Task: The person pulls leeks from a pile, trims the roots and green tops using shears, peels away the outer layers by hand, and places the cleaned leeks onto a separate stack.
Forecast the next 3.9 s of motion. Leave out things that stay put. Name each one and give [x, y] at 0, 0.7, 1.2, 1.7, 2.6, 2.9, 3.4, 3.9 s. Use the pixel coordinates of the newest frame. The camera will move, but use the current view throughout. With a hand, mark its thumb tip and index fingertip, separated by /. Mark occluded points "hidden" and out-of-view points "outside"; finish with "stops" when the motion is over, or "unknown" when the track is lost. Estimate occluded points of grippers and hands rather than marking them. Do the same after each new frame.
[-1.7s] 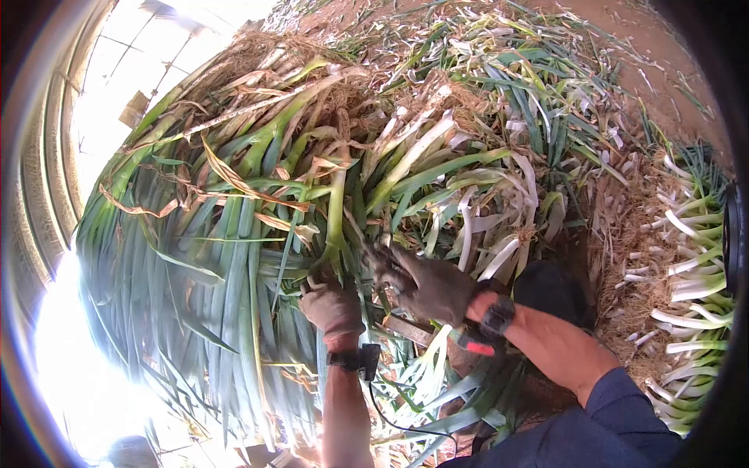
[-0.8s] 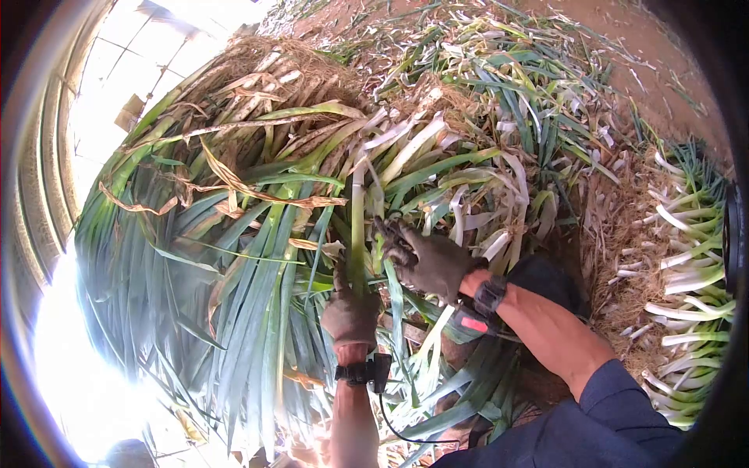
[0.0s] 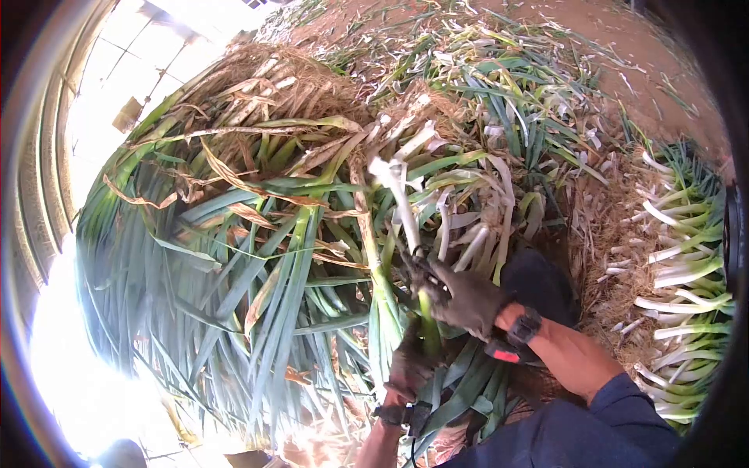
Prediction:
dark metal shears: [415, 271] [407, 316] [381, 224] [423, 352] [421, 254] [431, 263] [441, 254] [423, 262]
leek: [374, 260] [365, 263] [363, 256] [368, 272] [395, 287] [400, 286] [404, 254] [406, 278]
leek: [307, 216] [307, 216] [307, 216] [307, 216] [307, 216] [307, 216] [307, 216] [380, 198]
left hand: [440, 347]/[429, 319] [382, 315]/[376, 312] [385, 299]/[360, 282] [392, 317]/[371, 310] [412, 351]/[395, 338] [416, 349]/[400, 336] [424, 309]/[409, 302] [387, 246]/[382, 245]
right hand: [434, 305]/[438, 255] [432, 346]/[425, 306] [400, 257]/[399, 215] [453, 385]/[439, 337] [433, 290]/[439, 244] [443, 302]/[443, 257] [449, 295]/[456, 245] [438, 291]/[439, 253]

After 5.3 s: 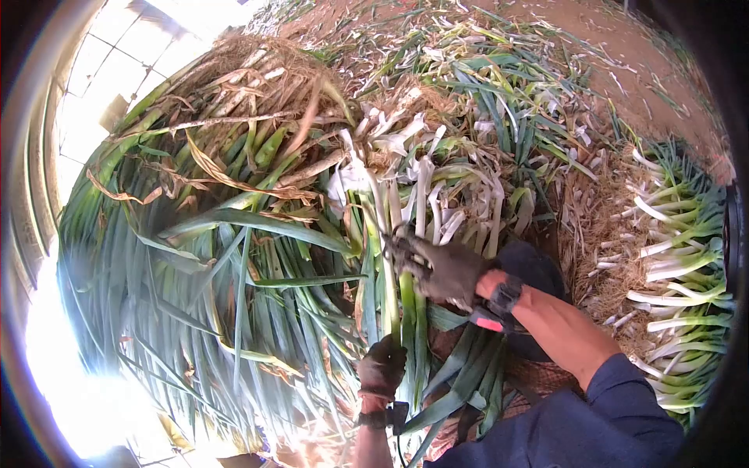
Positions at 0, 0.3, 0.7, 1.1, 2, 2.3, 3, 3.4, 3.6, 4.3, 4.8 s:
dark metal shears: [398, 248] [427, 244] [403, 278] [391, 259] [409, 305] [456, 291] [484, 262] [458, 292] [447, 307] [441, 317] [404, 232]
leek: [389, 287] [418, 293] [422, 262] [422, 262] [422, 262] [422, 262] [422, 262] [422, 262] [422, 262] [422, 262] hidden
leek: hidden hidden [267, 187] [275, 204] [283, 245] [283, 245] [283, 245] [371, 275] [367, 274] [384, 246] [379, 247]
thin green leek stalk: hidden hidden hidden hidden [364, 296] [424, 321] outside hidden hidden hidden hidden
left hand: [404, 350]/[400, 341] [418, 366]/[407, 349] [255, 206]/[233, 186] [272, 216]/[268, 216] [383, 336]/[379, 327] [426, 373]/[421, 359] [387, 135]/[358, 100] [386, 322]/[367, 307] [377, 321]/[363, 315] [393, 289]/[392, 281] [389, 298]/[389, 294]
right hand: [424, 286]/[414, 242] [440, 287]/[442, 234] [429, 316]/[422, 272] [418, 310]/[409, 257] [437, 339]/[420, 306] [486, 336]/[485, 280] [514, 314]/[517, 256] [488, 324]/[488, 266] [471, 344]/[471, 286] [471, 354]/[459, 298] [433, 261]/[419, 216]

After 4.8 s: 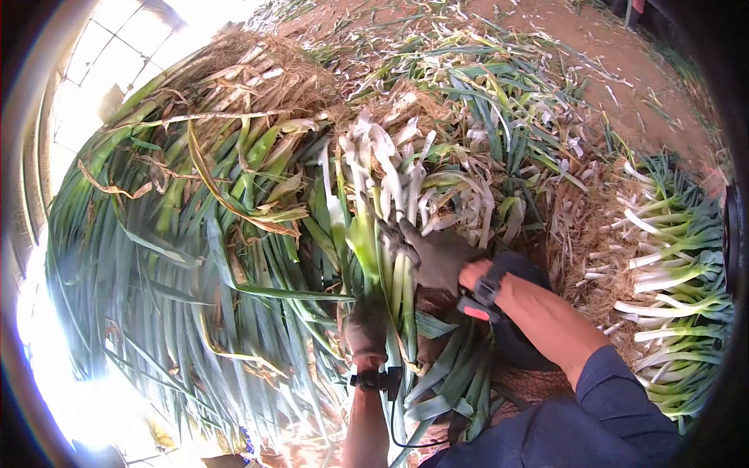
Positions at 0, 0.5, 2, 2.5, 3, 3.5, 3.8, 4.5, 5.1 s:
dark metal shears: [393, 238] [404, 258] [434, 278] [455, 281] [565, 277] hidden hidden hidden hidden
bunch of leeks: hidden hidden [394, 256] [402, 248] [387, 261] [358, 267] [351, 272] [388, 289] [395, 352]
left hand: [376, 303]/[376, 299] [293, 238]/[336, 233] [417, 292]/[383, 275] [426, 280]/[385, 265] [406, 289]/[398, 283] [369, 302]/[370, 299] [361, 303]/[363, 297] [411, 328]/[391, 302] [419, 403]/[385, 362]
right hand: [422, 267]/[410, 223] [429, 292]/[418, 244] [459, 322]/[461, 264] [476, 328]/[478, 265] [572, 301]/[588, 258] [421, 262]/[435, 261] [406, 262]/[427, 245] [411, 248]/[400, 252] [439, 277]/[395, 278]

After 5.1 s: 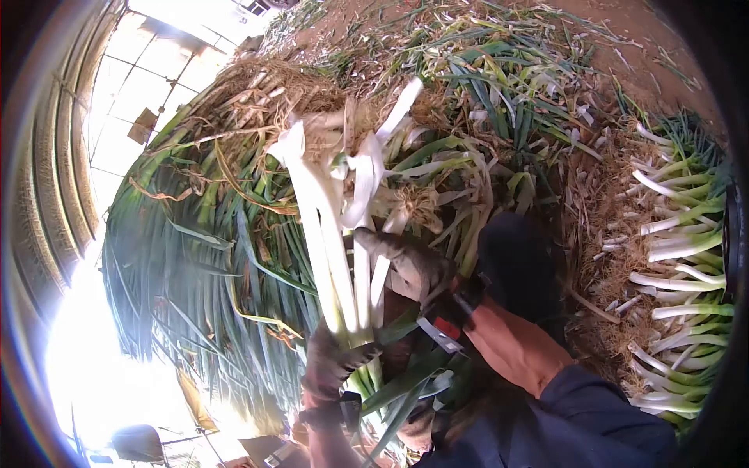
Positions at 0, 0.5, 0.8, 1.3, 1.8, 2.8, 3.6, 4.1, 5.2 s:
bunch of leeks: [349, 292] [341, 275] [332, 273] [319, 284] [329, 285] [348, 283] [397, 264] [429, 225] [434, 222]
leek peelings: hidden hidden [380, 221] [343, 223] [357, 197] [347, 64] hidden hidden hidden
left hand: [379, 347]/[356, 309] [342, 290]/[339, 262] [366, 291]/[333, 279] [347, 314]/[331, 295] [356, 321]/[341, 304] [367, 309]/[345, 287] [405, 302]/[368, 281] [423, 274]/[409, 251] [436, 278]/[424, 245]
right hand: [364, 226]/[341, 231] [331, 227]/[323, 236] [310, 263]/[320, 257] [366, 248]/[339, 178] [371, 174]/[371, 171] [359, 62]/[368, 34] [445, 107]/[445, 92] [401, 259]/[397, 249] [406, 274]/[404, 264]

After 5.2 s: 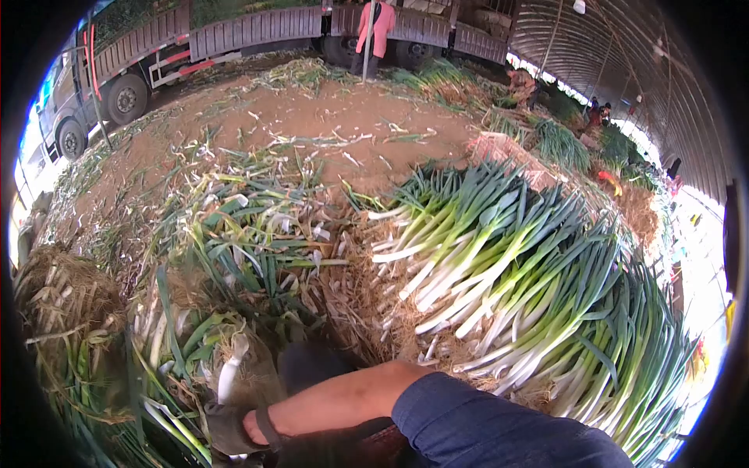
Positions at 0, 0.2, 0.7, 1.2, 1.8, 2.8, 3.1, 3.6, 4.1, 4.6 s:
bunch of leeks: [228, 392] [218, 375] [384, 118] [505, 260] [489, 276] stops
leek: hidden hidden hidden hidden hidden [298, 381] [271, 365] [224, 379] [211, 395] [225, 389]
leek: hidden hidden hidden hidden hidden [309, 401] [309, 401] [309, 401] [325, 415] [244, 391]
left hand: [256, 434]/[230, 414] [238, 439]/[207, 414] [269, 397]/[253, 365] [295, 427]/[284, 409] [301, 404]/[291, 390] [303, 437]/[300, 424] [284, 454]/[278, 441] [236, 392]/[234, 389] [225, 404]/[225, 402] [239, 401]/[236, 398]
right hand: [234, 443]/[226, 436] [230, 425]/[224, 420] [503, 123]/[510, 100] [482, 269]/[473, 272] [440, 307]/[450, 316] [288, 366]/[297, 372] [269, 349]/[269, 357] [281, 352]/[290, 348] [311, 391]/[318, 391] [237, 385]/[245, 397]

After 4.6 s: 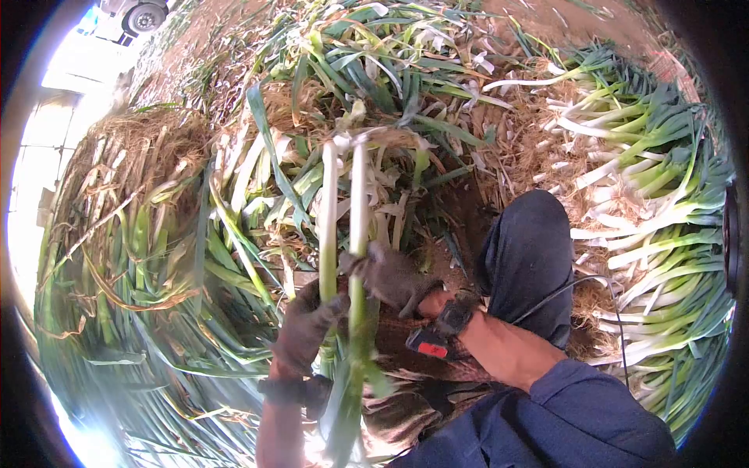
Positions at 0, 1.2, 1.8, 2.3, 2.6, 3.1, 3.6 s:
leek: [328, 269] [286, 309] [277, 319] [278, 312] [274, 308] stops
leek: [357, 281] [302, 310] [297, 324] stops
left hand: [346, 297]/[340, 279] [331, 349]/[305, 329] [323, 357]/[292, 340] [331, 353]/[299, 338] stops
right hand: [345, 254]/[352, 267] [397, 155]/[401, 156] [397, 173]/[393, 175] [368, 251]/[388, 223] [369, 249]/[381, 234] [380, 245]/[406, 225] [362, 241]/[380, 222]

